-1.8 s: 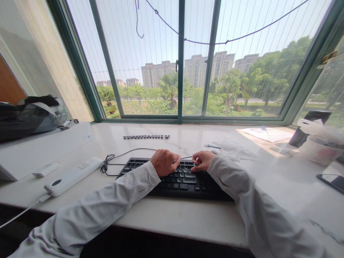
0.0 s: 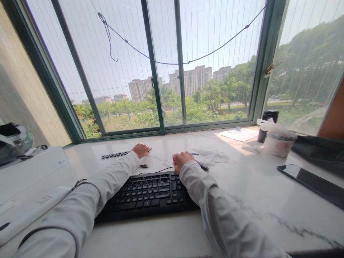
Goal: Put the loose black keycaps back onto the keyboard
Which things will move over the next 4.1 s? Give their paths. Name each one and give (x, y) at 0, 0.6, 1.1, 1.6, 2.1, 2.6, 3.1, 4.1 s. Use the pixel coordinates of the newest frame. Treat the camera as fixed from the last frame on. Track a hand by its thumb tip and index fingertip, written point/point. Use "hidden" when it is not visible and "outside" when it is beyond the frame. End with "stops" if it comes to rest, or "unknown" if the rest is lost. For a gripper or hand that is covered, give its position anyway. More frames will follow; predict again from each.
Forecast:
wide black keycap: (149, 150) (154, 156) (160, 164) (163, 172) (165, 179) stops
left hand: (150, 152)/(146, 154) (159, 165)/(156, 168) (158, 170)/(158, 160) (161, 175)/(163, 172) (162, 179)/(165, 177) (162, 179)/(165, 178) (155, 183)/(164, 182) (148, 167)/(156, 163)
right hand: (175, 163)/(175, 163) (161, 164)/(165, 164) (162, 166)/(164, 162) (165, 172)/(167, 170) (168, 179)/(168, 177) (169, 180)/(168, 177) (167, 180)/(169, 177) (164, 173)/(168, 169)

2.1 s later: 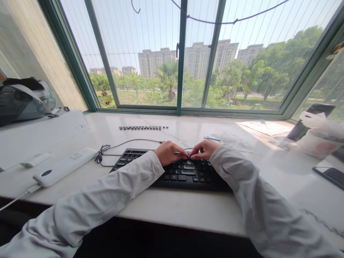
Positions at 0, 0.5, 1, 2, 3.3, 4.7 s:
small black keycap: (160, 128) (160, 128) (160, 128) (160, 128) hidden (179, 148)
left hand: (187, 158)/(189, 157) (186, 158)/(188, 157) (180, 160)/(188, 161) (173, 144)/(180, 142) (160, 129)/(159, 130) (178, 150)/(179, 147)
right hand: (191, 158)/(190, 157) (191, 159)/(190, 156) (190, 159)/(190, 157) (187, 152)/(190, 150) (191, 145)/(193, 144) (180, 147)/(180, 148)

